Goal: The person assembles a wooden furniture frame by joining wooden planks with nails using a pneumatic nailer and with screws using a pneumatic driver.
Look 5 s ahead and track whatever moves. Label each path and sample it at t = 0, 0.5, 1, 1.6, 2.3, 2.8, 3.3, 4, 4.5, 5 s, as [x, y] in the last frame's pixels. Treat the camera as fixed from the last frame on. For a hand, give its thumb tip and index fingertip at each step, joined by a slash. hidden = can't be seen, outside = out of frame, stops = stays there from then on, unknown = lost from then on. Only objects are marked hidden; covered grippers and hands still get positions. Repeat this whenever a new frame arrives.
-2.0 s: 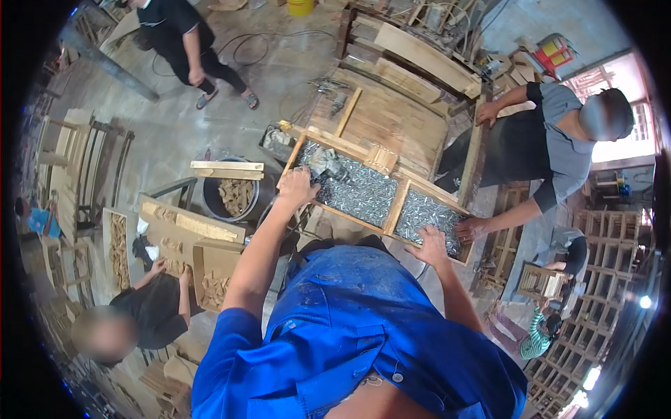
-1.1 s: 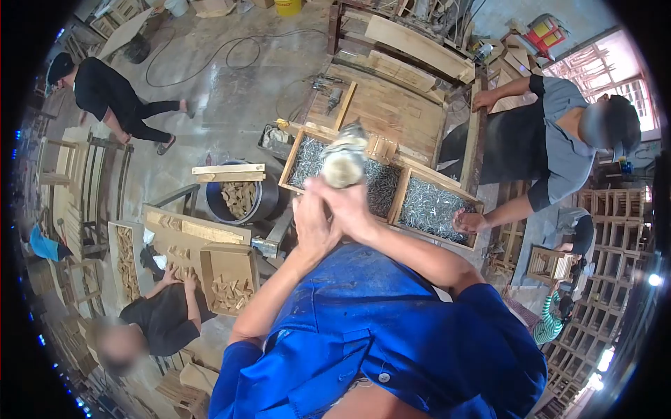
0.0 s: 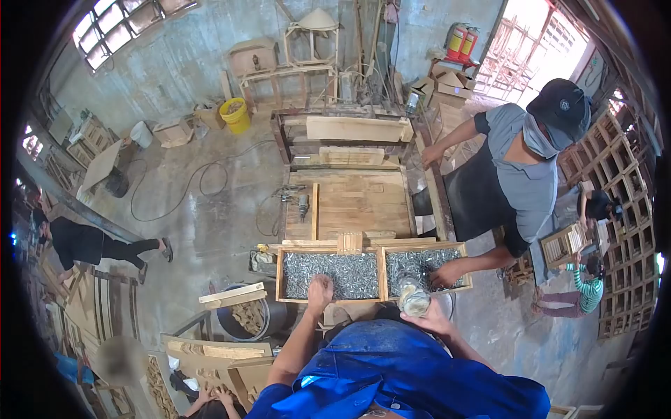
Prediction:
tape-wrapped pneumatic screwdriver: [413, 296] [401, 295] [413, 286] [433, 281] [425, 274] [430, 280] [429, 274] [429, 274] [428, 278] [444, 266]
left hand: [329, 281]/[328, 281] [332, 280]/[334, 275] [342, 293]/[329, 281] [346, 288]/[331, 278] [351, 285]/[332, 277] [356, 283]/[332, 275] [330, 222]/[315, 216] [330, 274]/[323, 271] [334, 274]/[333, 275] [357, 276]/[356, 276]
right hand: [402, 318]/[407, 302] [406, 301]/[409, 287] [424, 300]/[422, 280] [438, 286]/[433, 275] [433, 284]/[434, 274] [441, 289]/[434, 275] [417, 230]/[415, 224] [439, 264]/[437, 255] [442, 289]/[433, 274] [446, 280]/[442, 268]

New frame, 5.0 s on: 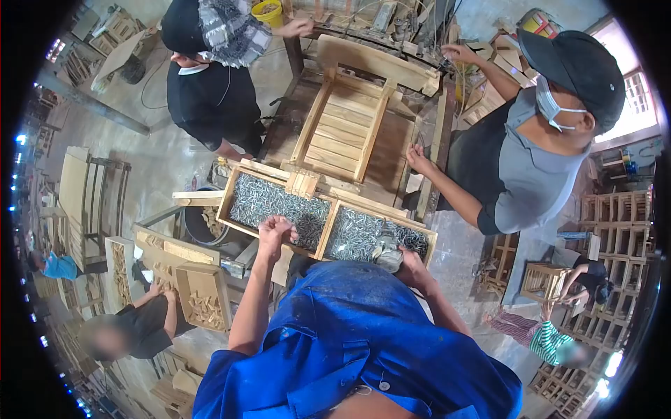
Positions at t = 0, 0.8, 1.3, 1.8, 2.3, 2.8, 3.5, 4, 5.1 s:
tape-wrapped pneumatic screwdriver: [388, 255] [401, 254] [350, 251] [301, 195] [283, 154] [285, 177] [288, 200] [392, 245] [359, 212]
left hand: [288, 222]/[288, 222] [339, 230]/[339, 234] [318, 188]/[321, 194] [289, 159]/[291, 163] [281, 149]/[283, 151] [284, 160]/[288, 161] [268, 162]/[272, 164] [278, 210]/[275, 206] [317, 186]/[316, 188]
right hand: [384, 270]/[387, 254] [393, 274]/[396, 258] [355, 272]/[352, 251] [308, 224]/[314, 199] [296, 176]/[299, 148] [299, 202]/[302, 174] [306, 224]/[305, 191] [379, 263]/[394, 257] [348, 244]/[354, 226]

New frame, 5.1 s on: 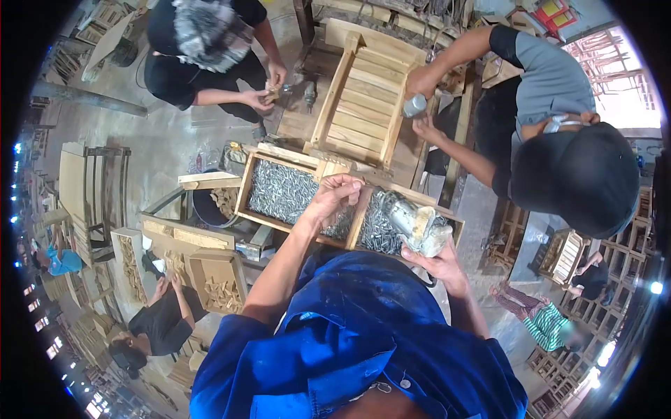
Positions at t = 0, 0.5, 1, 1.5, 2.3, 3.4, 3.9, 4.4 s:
tape-wrapped pneumatic screwdriver: [415, 223] [375, 116] [368, 46] [365, 41] [350, 32] [358, 31] [411, 121] [460, 250]
left hand: [358, 183]/[358, 185] [328, 95]/[329, 96] [351, 56]/[355, 56] [349, 50]/[353, 45] [328, 53]/[334, 55] [371, 26]/[361, 27] [375, 177]/[377, 173] [405, 224]/[404, 224]
right hand: [402, 254]/[406, 234] [361, 143]/[368, 124] [355, 58]/[360, 59] [349, 43]/[354, 44] [347, 44]/[354, 45] [346, 47]/[348, 46] [395, 137]/[412, 115] [443, 266]/[456, 250]

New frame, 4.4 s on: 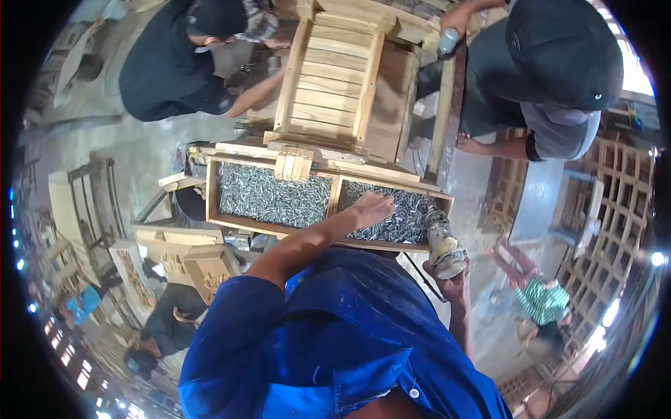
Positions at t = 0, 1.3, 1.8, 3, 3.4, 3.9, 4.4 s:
tape-wrapped pneumatic screwdriver: [443, 247] [304, 65] [303, 66] [287, 58] [291, 52] [456, 226] [446, 248]
left hand: [384, 211]/[383, 210] [287, 63]/[291, 62] [290, 70]/[296, 63] [292, 40]/[289, 43] [296, 22]/[291, 32] [378, 200]/[378, 197] [382, 207]/[385, 200]
right hand: [423, 266]/[439, 246] [288, 89]/[298, 80] [287, 80]/[293, 73] [285, 80]/[288, 77] [286, 76]/[297, 73] [433, 242]/[442, 233] [428, 265]/[437, 256]

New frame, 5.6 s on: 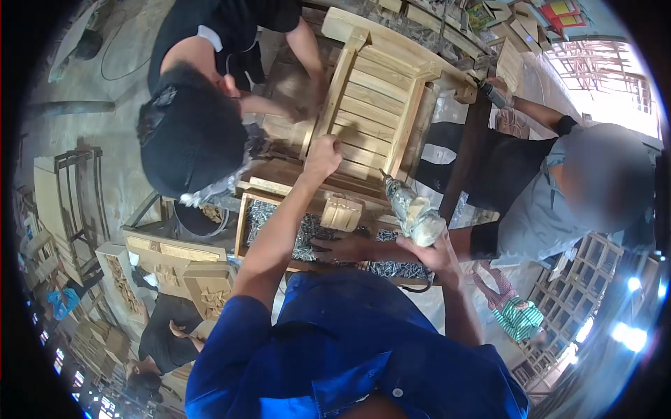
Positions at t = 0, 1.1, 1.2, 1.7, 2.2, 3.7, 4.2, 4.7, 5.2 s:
tape-wrapped pneumatic screwdriver: [414, 212] [466, 229] [478, 241] [477, 294] [485, 303] [343, 200] [314, 186] [309, 180] [304, 182]
left hand: [337, 142]/[338, 144] [406, 136]/[406, 136] [415, 185]/[415, 182] [398, 263]/[406, 256] [409, 255]/[410, 256] [325, 158]/[326, 164] [323, 159]/[322, 164] [319, 164]/[324, 163] [305, 166]/[306, 163]
right hand: [397, 243]/[404, 223] [445, 252]/[450, 237] [458, 264]/[463, 252] [454, 321]/[465, 299] [465, 321]/[475, 302] [365, 220]/[358, 187] [340, 194]/[336, 182] [334, 191]/[333, 180] [328, 193]/[328, 181]

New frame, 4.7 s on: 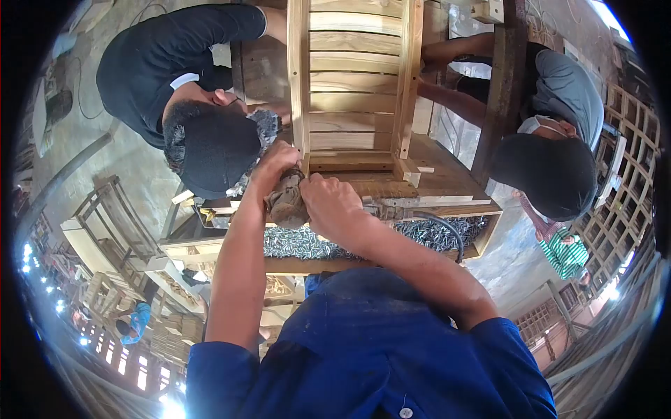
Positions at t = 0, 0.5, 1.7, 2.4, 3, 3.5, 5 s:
tape-wrapped pneumatic screwdriver: [287, 199] [288, 191] [302, 182] [332, 190] [444, 286] [431, 254] [399, 199]
left hand: [296, 168]/[303, 164] [289, 163]/[289, 159] [255, 146]/[268, 150] [223, 179]/[240, 192] [359, 223]/[369, 230] [361, 189]/[367, 196] [380, 176]/[379, 176]
right hand: [319, 209]/[315, 193] [315, 206]/[313, 188] [318, 195]/[317, 175] [356, 225]/[346, 191] [439, 313]/[443, 281] [436, 280]/[431, 246] [429, 204]/[419, 184]

